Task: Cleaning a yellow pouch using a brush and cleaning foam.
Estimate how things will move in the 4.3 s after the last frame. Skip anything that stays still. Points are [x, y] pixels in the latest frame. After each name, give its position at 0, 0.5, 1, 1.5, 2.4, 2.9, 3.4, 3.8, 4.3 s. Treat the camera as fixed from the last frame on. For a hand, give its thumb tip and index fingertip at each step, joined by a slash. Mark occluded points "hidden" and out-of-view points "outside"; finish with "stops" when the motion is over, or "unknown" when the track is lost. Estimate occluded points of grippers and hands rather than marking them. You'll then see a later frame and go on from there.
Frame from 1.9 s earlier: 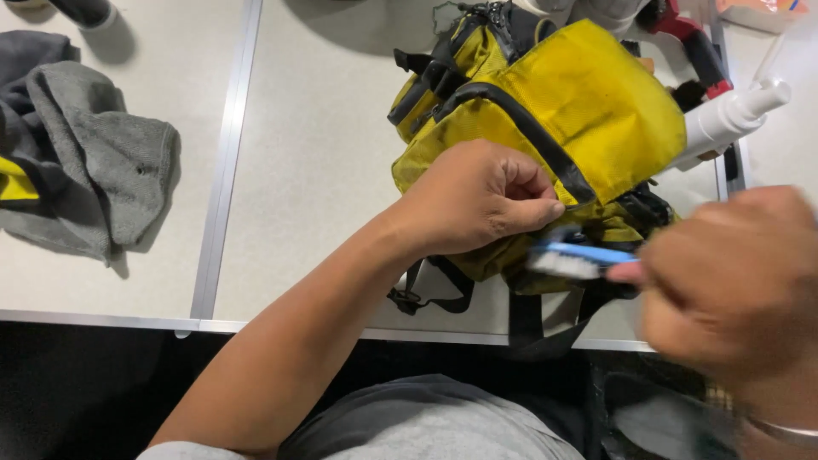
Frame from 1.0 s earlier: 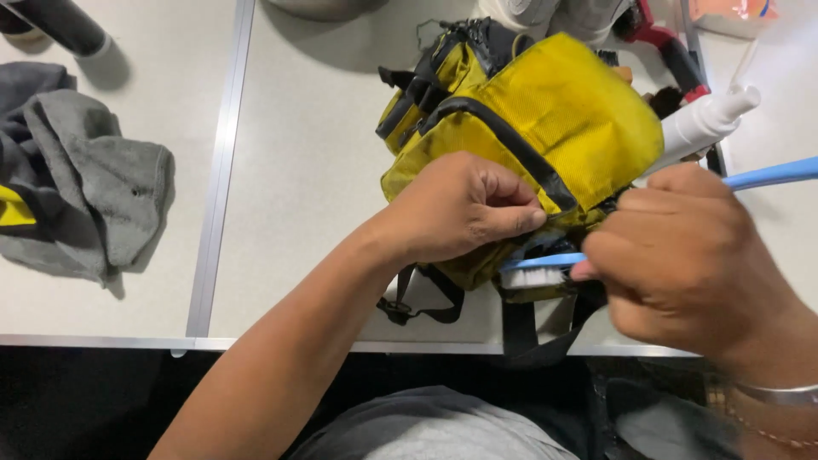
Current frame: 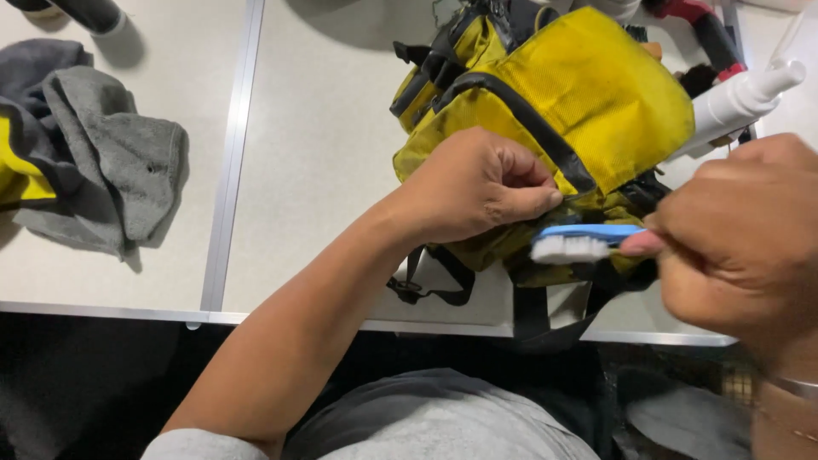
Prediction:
blue brush with white bristles: [626, 233] [618, 234] [583, 243] [564, 254] [616, 234] [677, 208] [572, 242] [609, 238] [592, 249]
right hand: [610, 219]/[679, 269] [613, 217]/[652, 255] [586, 216]/[643, 272] [595, 228]/[641, 269] [634, 217]/[698, 258] [676, 212]/[739, 245] [601, 232]/[646, 268] [626, 220]/[680, 265] [619, 238]/[647, 282]

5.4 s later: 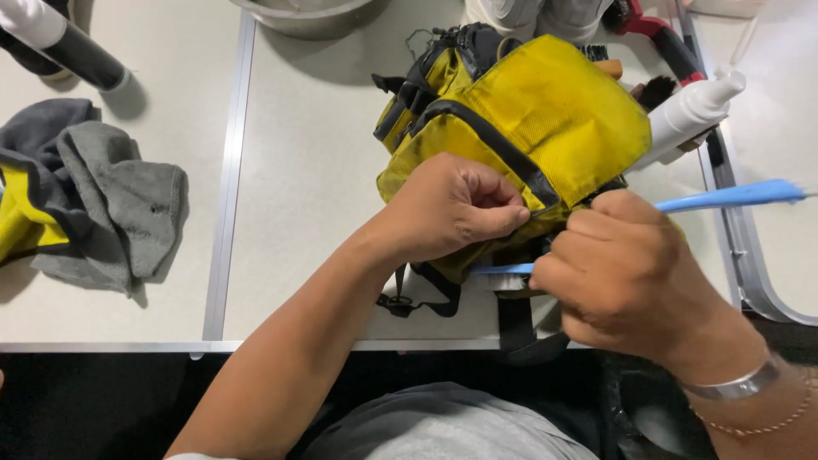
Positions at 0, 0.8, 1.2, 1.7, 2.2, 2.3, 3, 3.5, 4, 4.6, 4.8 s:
blue brush with white bristles: [528, 268] [781, 236] [647, 262] [609, 271] [643, 272] [642, 270] [602, 272] [595, 268] [663, 233] [682, 198] [698, 199]
left hand: [529, 213]/[515, 230] [527, 210]/[515, 229] [523, 214]/[537, 208] [522, 214]/[533, 216] [522, 213]/[529, 220] stops
right hand: [581, 251]/[594, 285] [747, 231]/[756, 252] [655, 266]/[636, 260] [616, 270]/[619, 274] [649, 270]/[649, 278] [634, 277]/[633, 289] [602, 275]/[611, 288] [615, 260]/[606, 295] [677, 234]/[676, 258] [668, 215]/[660, 231] [684, 217]/[678, 227]

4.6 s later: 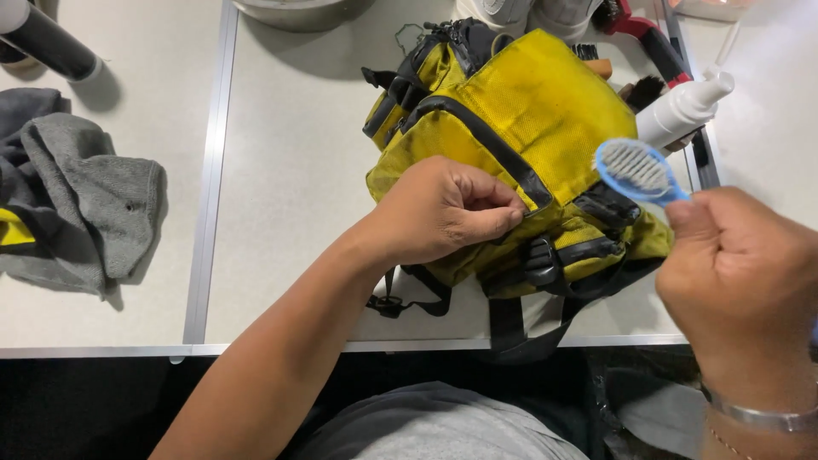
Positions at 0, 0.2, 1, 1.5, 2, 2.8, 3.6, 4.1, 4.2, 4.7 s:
yellow pouch with black trim: [509, 149] [512, 146] [513, 148] [512, 148] [515, 151] [513, 165] [515, 172] [514, 166] [513, 165] [504, 170]
blue brush with white bristles: [676, 197] [692, 198] [633, 234] [631, 226] [632, 226] [698, 306] [619, 329] [608, 332] [613, 333] [600, 328]
left hand: [520, 217]/[525, 224] [521, 216]/[525, 224] [521, 218]/[526, 223] [520, 219]/[524, 223] [525, 220]/[528, 224] [462, 299]/[448, 269] [459, 284]/[454, 270] [441, 254]/[460, 257] [443, 253]/[457, 262] [446, 273]/[441, 267]
right hand: [662, 213]/[654, 229] [678, 216]/[672, 226] [653, 226]/[643, 232] [648, 223]/[638, 227] [653, 222]/[639, 235] [711, 298]/[666, 317] [626, 332]/[598, 341] [603, 339]/[594, 311] [598, 334]/[604, 307] [591, 329]/[590, 328]

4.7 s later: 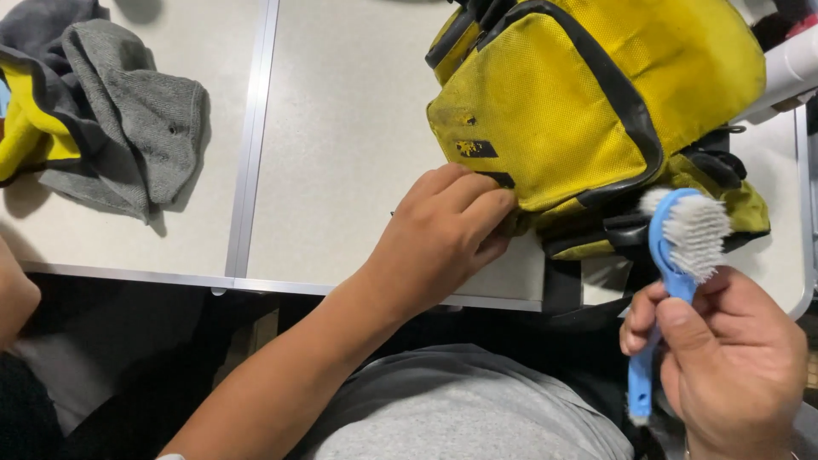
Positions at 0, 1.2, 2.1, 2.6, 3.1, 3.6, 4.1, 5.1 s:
yellow pouch with black trim: [594, 100] [585, 99] [591, 104] [585, 107] [584, 108] [580, 109] [587, 108] [594, 119]
blue brush with white bristles: [675, 294] [676, 221] [660, 278] [656, 253] [623, 258] [575, 281] [589, 283] [566, 280]
left hand: [505, 220]/[505, 210] [516, 221]/[526, 223] [522, 218]/[490, 243] [517, 219]/[481, 248] [518, 225]/[488, 252] [516, 226]/[506, 238] [522, 227]/[489, 250] [525, 236]/[506, 244]
right hand: [664, 294]/[662, 293] [636, 200]/[636, 192] [653, 267]/[671, 252] [669, 288]/[633, 269] [642, 298]/[614, 275] [617, 319]/[586, 297] [626, 318]/[597, 298] [601, 310]/[601, 326]

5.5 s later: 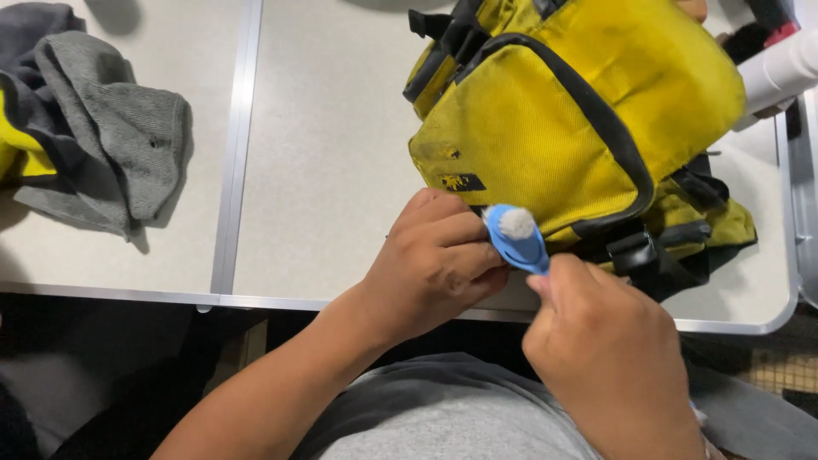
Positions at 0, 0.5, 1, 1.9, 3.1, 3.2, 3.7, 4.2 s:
blue brush with white bristles: [541, 267] [561, 287] [577, 301] [569, 275] [590, 315] [572, 329] [568, 319] [623, 294]
left hand: [513, 247]/[492, 261] [506, 245]/[493, 257] [507, 257]/[498, 259] [510, 253]/[498, 266] [530, 255]/[506, 280] [531, 256]/[506, 281] [524, 257]/[508, 276] [523, 252]/[501, 279]
right hand: [554, 293]/[566, 314] [572, 306]/[580, 321] [582, 316]/[592, 340] [577, 301]/[587, 312] [585, 331]/[570, 315] [580, 334]/[567, 321] [576, 325]/[570, 323] [599, 315]/[592, 298]

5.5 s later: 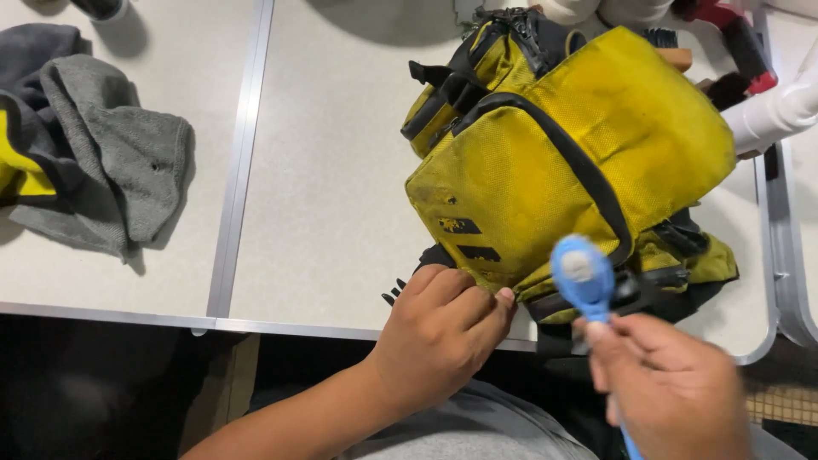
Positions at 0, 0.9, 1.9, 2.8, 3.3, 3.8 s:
yellow pouch with black trim: [570, 176] [573, 170] [557, 182] [546, 183] stops
blue brush with white bristles: [597, 317] [640, 324] [546, 309] [498, 256] [462, 270] [510, 218]
left hand: [512, 292]/[488, 316] [505, 288]/[498, 263] [420, 223]/[410, 206] [401, 211]/[415, 204] stops
right hand: [597, 327]/[590, 325] [629, 342]/[663, 303] [598, 359]/[564, 298] [531, 313]/[500, 257] [515, 325]/[474, 254] [526, 295]/[489, 228]

